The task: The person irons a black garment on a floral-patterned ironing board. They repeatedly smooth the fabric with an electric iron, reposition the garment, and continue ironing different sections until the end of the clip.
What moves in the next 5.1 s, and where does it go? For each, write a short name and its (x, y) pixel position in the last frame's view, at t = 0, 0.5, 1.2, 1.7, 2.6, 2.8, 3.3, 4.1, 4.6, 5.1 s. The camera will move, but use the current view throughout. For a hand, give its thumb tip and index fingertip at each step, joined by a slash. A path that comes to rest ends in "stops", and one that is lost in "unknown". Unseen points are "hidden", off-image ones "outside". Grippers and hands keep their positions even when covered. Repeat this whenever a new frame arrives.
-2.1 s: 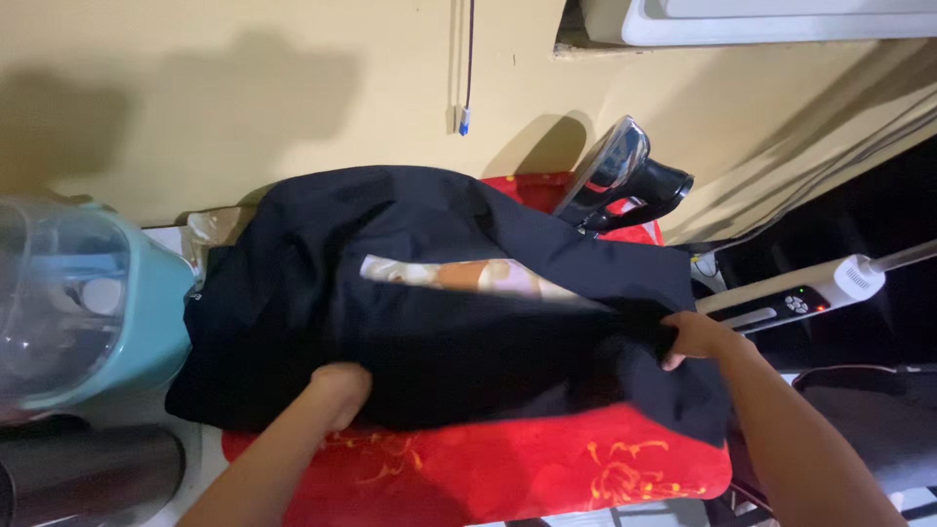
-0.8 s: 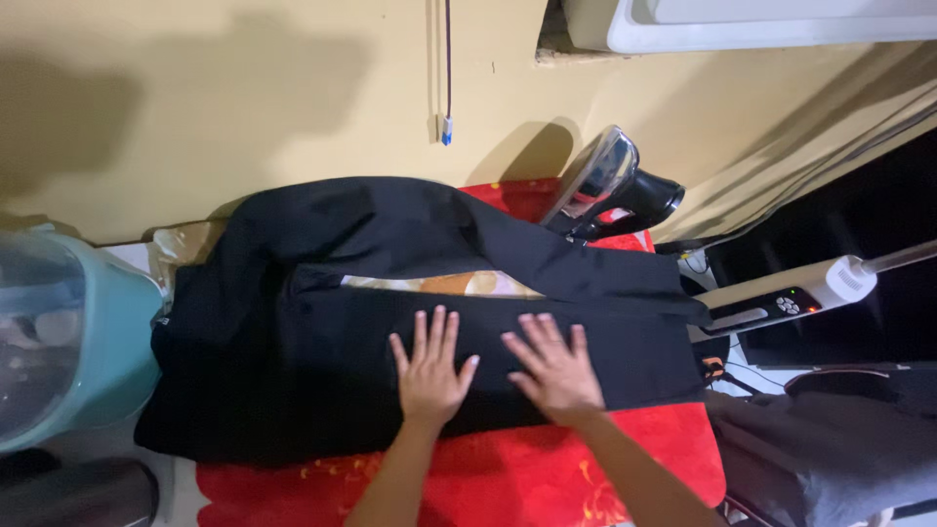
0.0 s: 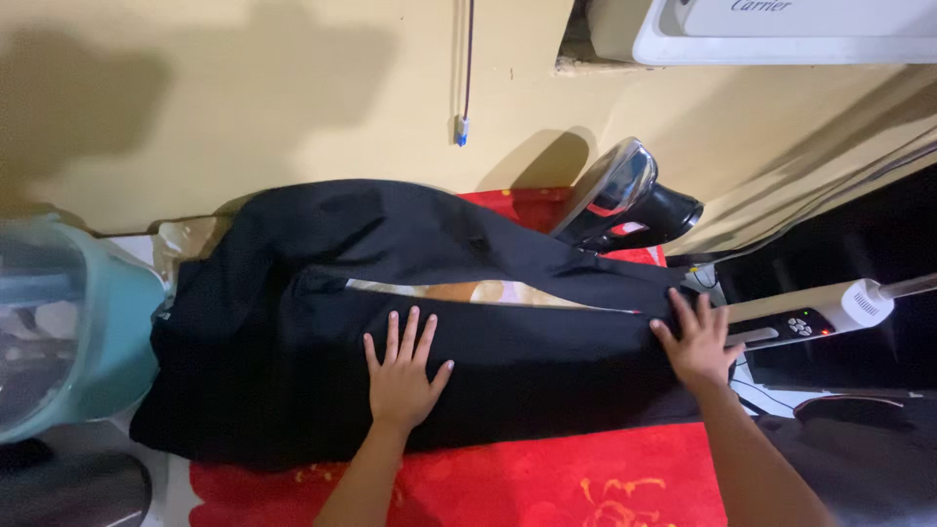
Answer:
black and silver electric iron: (627, 201) (604, 205) (567, 389) (484, 377) (471, 362) (516, 369) (667, 384) (644, 404) (638, 355) (646, 350)
left hand: (449, 364)/(431, 316) (445, 367)/(428, 319) (437, 364)/(421, 319) (364, 370)/(339, 328) (363, 370)/(340, 328) (361, 371)/(339, 328) (363, 374)/(340, 331) (493, 362)/(481, 310) (479, 354)/(463, 307) (463, 366)/(447, 319)
right hand: (656, 327)/(677, 295) (615, 228)/(624, 201) (550, 399)/(558, 367) (475, 384)/(475, 365) (457, 360)/(460, 344) (504, 367)/(508, 345) (677, 372)/(684, 348) (643, 412)/(640, 380) (648, 346)/(643, 317) (647, 347)/(644, 320)

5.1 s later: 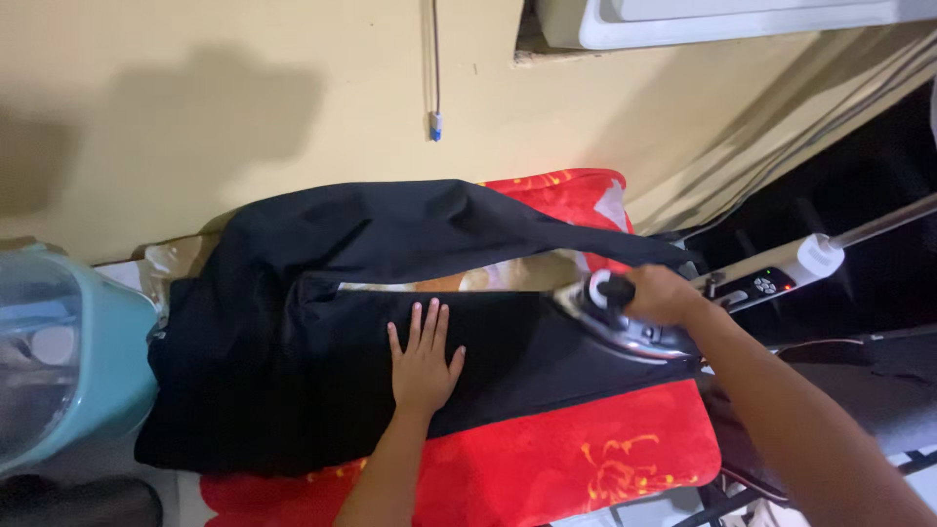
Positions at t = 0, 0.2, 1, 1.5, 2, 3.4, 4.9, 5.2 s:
black and silver electric iron: (627, 315) (606, 334) (449, 337) (459, 353) (628, 353) (443, 333) (585, 349) (585, 341)
left hand: (461, 348)/(441, 306) (459, 349)/(439, 305) (349, 364)/(335, 330) (358, 350)/(357, 323) (446, 352)/(420, 314) (356, 368)/(323, 338) (384, 351)/(355, 321) (384, 350)/(356, 321)
right hand: (627, 310)/(621, 287) (609, 334)/(601, 316) (442, 337)/(435, 318) (451, 351)/(451, 336) (630, 336)/(634, 321) (431, 340)/(432, 321) (589, 341)/(587, 323) (581, 336)/(585, 313)

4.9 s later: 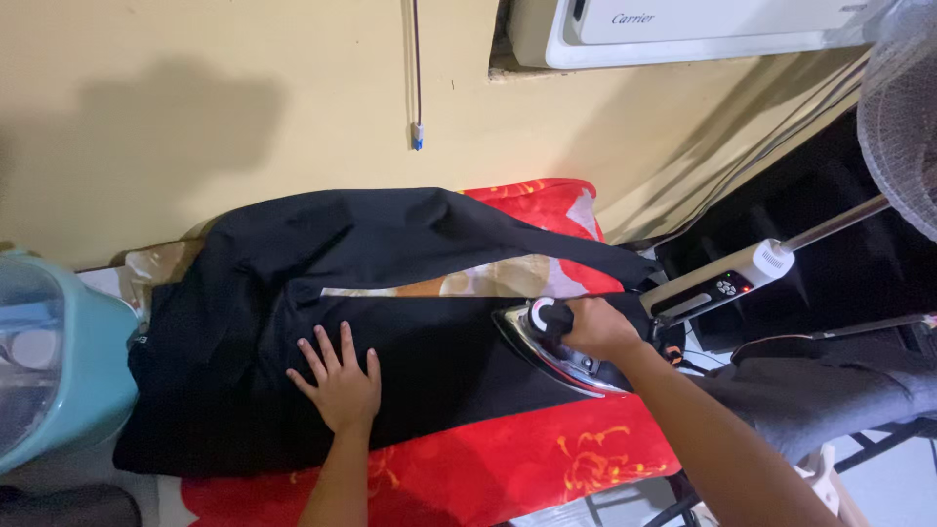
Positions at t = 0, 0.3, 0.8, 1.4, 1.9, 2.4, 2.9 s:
black and silver electric iron: (564, 343) (563, 334) (505, 358) (514, 356) (602, 323) (470, 349) (379, 360)
left hand: (371, 352)/(342, 324) (370, 352)/(343, 323) (370, 349)/(342, 323) (365, 349)/(340, 321) (367, 348)/(341, 320) (349, 352)/(332, 322) (277, 341)/(277, 324)
right hand: (567, 334)/(564, 318) (559, 329)/(562, 308) (502, 369)/(489, 351) (513, 364)/(494, 338) (608, 320)/(604, 297) (462, 359)/(453, 338) (366, 360)/(362, 347)

